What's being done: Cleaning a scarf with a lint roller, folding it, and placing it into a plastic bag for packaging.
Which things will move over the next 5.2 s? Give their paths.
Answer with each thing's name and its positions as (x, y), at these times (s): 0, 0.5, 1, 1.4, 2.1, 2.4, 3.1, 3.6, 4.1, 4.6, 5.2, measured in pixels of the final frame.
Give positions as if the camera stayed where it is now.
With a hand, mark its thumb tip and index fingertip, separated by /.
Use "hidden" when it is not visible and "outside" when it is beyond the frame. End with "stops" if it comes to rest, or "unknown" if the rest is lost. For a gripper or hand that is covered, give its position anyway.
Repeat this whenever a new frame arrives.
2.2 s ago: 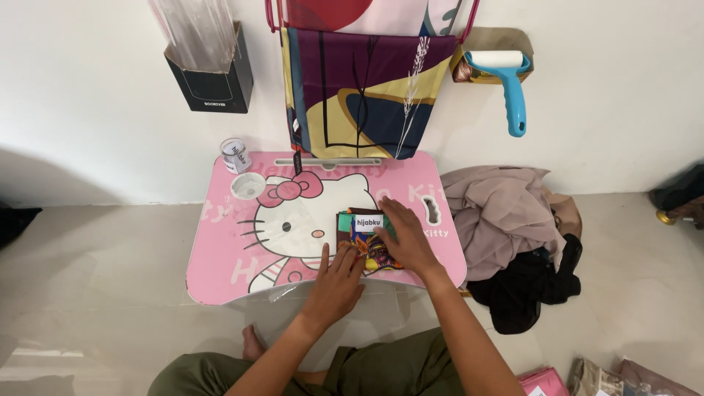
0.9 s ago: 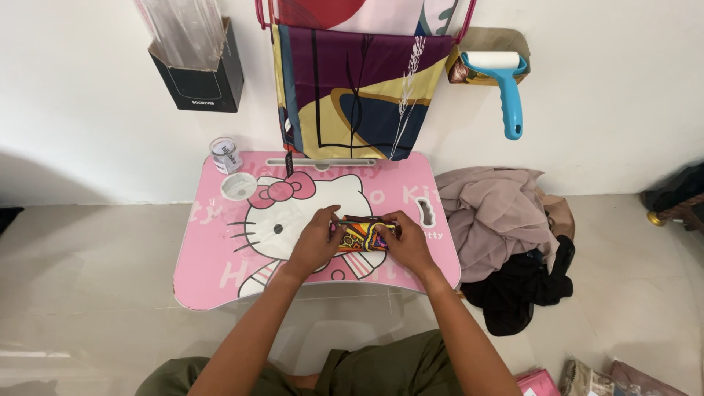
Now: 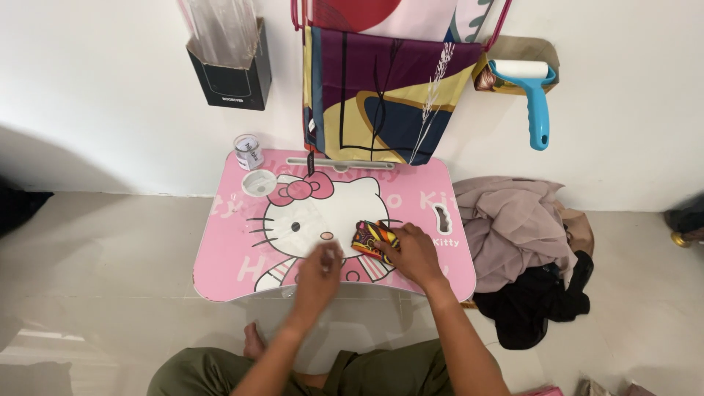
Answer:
colorful patterned folded scarf: (375, 241) (374, 286) (375, 326) (378, 314) (371, 313) (370, 300) (371, 300) (371, 303) (372, 302) (366, 294) (376, 302)
clear plastic bag: (301, 250) (301, 250) (301, 250) (301, 250) (305, 257) (314, 260) (305, 250) (300, 240) (300, 238) (301, 240) (307, 236)
left hand: (339, 257)/(343, 251) (376, 296)/(379, 286) (375, 310)/(378, 298) (297, 292)/(288, 288) (310, 296)/(310, 296) (331, 302)/(321, 304) (334, 289)/(349, 290) (341, 288)/(327, 275) (326, 275)/(327, 274) (328, 270)/(329, 268) (329, 265)/(329, 256)
right hand: (377, 243)/(390, 233) (383, 290)/(389, 282) (379, 328)/(386, 283) (385, 314)/(385, 280) (377, 310)/(383, 281) (370, 297)/(388, 268) (358, 305)/(377, 268) (362, 303)/(376, 270) (365, 301)/(377, 271) (367, 294)/(377, 265) (375, 303)/(379, 276)

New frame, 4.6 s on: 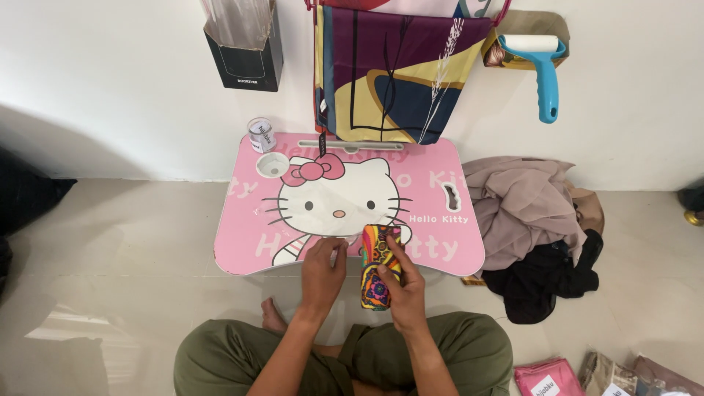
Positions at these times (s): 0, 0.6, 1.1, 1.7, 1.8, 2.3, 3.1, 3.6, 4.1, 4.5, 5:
colorful patterned folded scarf: (380, 266) (389, 273) (407, 262) (376, 268) (378, 268) (401, 268) (379, 252) (382, 274) (381, 285) (382, 288) (384, 277)
clear plastic bag: (317, 216) (322, 212) (326, 209) (327, 210) (327, 209) (333, 209) (336, 209) (339, 215) (339, 221) (342, 231) (339, 257)
left hand: (343, 245)/(344, 242) (344, 239)/(343, 231) (332, 241)/(337, 227) (343, 249)/(350, 230) (345, 249)/(353, 229) (350, 241)/(349, 237) (356, 253)/(368, 238) (366, 270)/(381, 261) (348, 269)/(335, 244) (371, 266)/(374, 265) (374, 262)/(375, 252)
right hand: (381, 265)/(389, 239) (388, 274)/(391, 250) (408, 263)/(411, 239) (375, 273)/(362, 248) (378, 274)/(363, 249) (401, 270)/(396, 246) (381, 274)/(366, 247) (378, 276)/(398, 227) (381, 288)/(383, 251) (382, 289)/(412, 238) (386, 284)/(424, 237)

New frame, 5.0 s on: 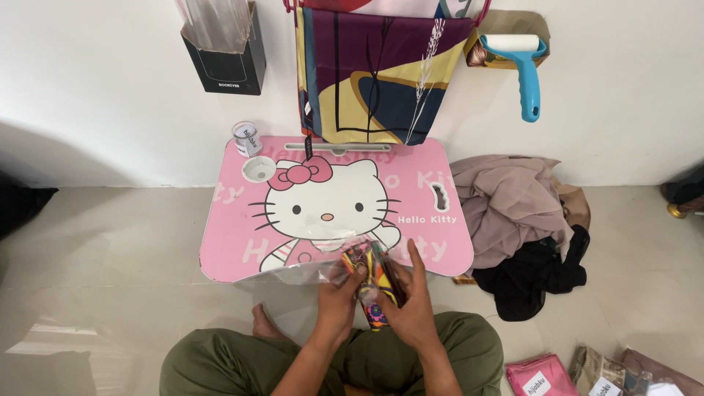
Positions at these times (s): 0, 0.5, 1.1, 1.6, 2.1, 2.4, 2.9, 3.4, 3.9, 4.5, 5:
colorful patterned folded scarf: (372, 283) (376, 265) (376, 262) (377, 267) (381, 261) (380, 258) (377, 257) (357, 250) (349, 241) (350, 239) (347, 236)
clear plastic bag: (327, 264) (329, 252) (336, 244) (342, 255) (361, 252) (375, 260) (380, 263) (371, 262) (361, 254) (364, 257) (358, 253)
left hand: (362, 268)/(363, 258) (368, 257)/(363, 242) (387, 261)/(384, 259) (368, 258)/(372, 255) (394, 259)/(385, 252) (387, 275)/(387, 262) (347, 265)/(370, 241) (339, 247)/(360, 237) (313, 237)/(341, 214) (321, 226)/(352, 218) (325, 219)/(347, 215)
right hand: (374, 290)/(411, 241) (391, 288)/(418, 250) (396, 288)/(420, 251) (403, 290)/(431, 256) (404, 296)/(444, 262) (405, 296)/(464, 259) (404, 299)/(456, 269) (385, 304)/(440, 263) (388, 308)/(390, 290) (376, 295)/(370, 265) (361, 287)/(344, 245)

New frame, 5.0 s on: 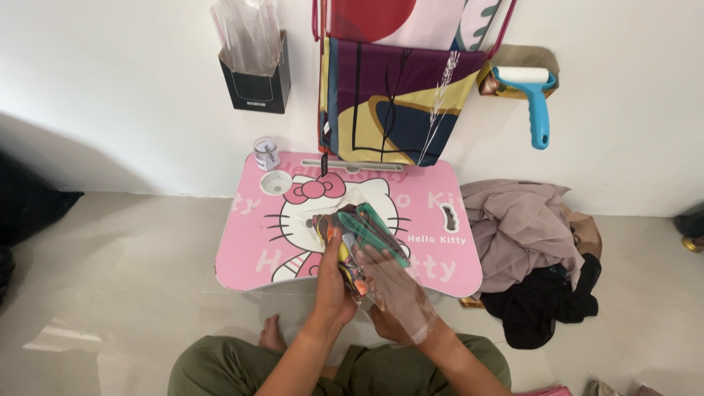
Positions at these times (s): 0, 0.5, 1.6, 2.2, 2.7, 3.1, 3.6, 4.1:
colorful patterned folded scarf: (359, 246) (361, 240) (369, 249) (374, 247) (363, 249) (362, 249) (364, 253) (371, 264)
clear plastic bag: (368, 264) (373, 254) (380, 263) (381, 274) (373, 271) (371, 271) (373, 273) (379, 280)
white hijabku label card: (350, 242) (358, 244) hidden (375, 244) (377, 245) (378, 245) (375, 254) (369, 277)
left hand: (339, 229)/(360, 226) (348, 227)/(364, 219) (364, 242)/(365, 231) (345, 222)/(364, 227) (355, 257)/(362, 254) (344, 244)/(359, 242) (341, 254)/(358, 247) (348, 261)/(364, 259)
right hand: (370, 298)/(356, 255) (359, 286)/(357, 233) (368, 263)/(376, 226) (359, 298)/(351, 263) (365, 295)/(363, 260) (360, 297)/(356, 266) (369, 303)/(374, 272) (389, 303)/(381, 275)

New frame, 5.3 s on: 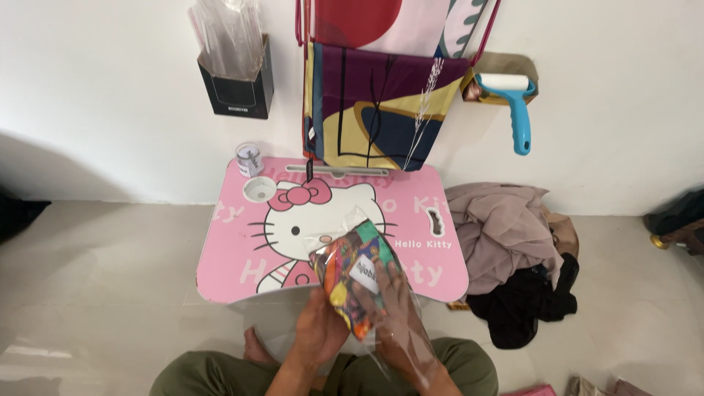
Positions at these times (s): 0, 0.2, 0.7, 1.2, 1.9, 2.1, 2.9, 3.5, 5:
colorful patterned folded scarf: (356, 275) (348, 282) (357, 274) (355, 274) (358, 276) (355, 273) (341, 266) (376, 273) (384, 277)
clear plastic bag: (370, 295) (362, 300) (373, 296) (377, 296) (376, 292) (374, 288) (366, 272) (400, 254) (392, 251)
white hijabku label card: (366, 274) (352, 279) (363, 272) (362, 269) (366, 269) (364, 267) (347, 254) (366, 265) (369, 285)
left hand: (323, 290)/(352, 263) (301, 282)/(354, 264) (343, 297)/(374, 261) (348, 267)/(363, 264) (327, 259)/(353, 251) (324, 260)/(348, 251) (322, 281)/(334, 259) (358, 305)/(375, 291) (367, 254)/(357, 249)
right hand: (359, 312)/(352, 286) (364, 319)/(344, 294) (360, 313)/(348, 283) (372, 305)/(358, 276) (391, 307)/(357, 288) (384, 307)/(361, 285) (375, 317)/(366, 282) (415, 270)/(406, 260) (434, 247)/(430, 240)

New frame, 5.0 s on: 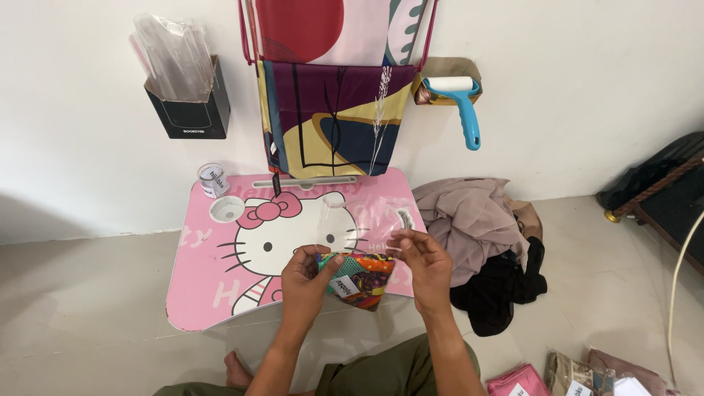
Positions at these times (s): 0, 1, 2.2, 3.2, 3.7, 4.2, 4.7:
colorful patterned folded scarf: (357, 278) (341, 235) (340, 262) stops
clear plastic bag: (363, 252) (342, 215) (341, 292) (342, 279) (343, 264) stops
white hijabku label card: (344, 287) (335, 240) hidden hidden hidden hidden hidden
left hand: (339, 257)/(329, 254) (330, 214)/(322, 213) (305, 296)/(315, 291) (311, 288)/(315, 288) (309, 280)/(310, 280) stops
right hand: (402, 243)/(398, 236) (377, 205)/(379, 195) (373, 302)/(367, 294) (376, 298)/(370, 294) (376, 292)/(380, 279) (376, 288)/(381, 278) (381, 285)/(383, 274)

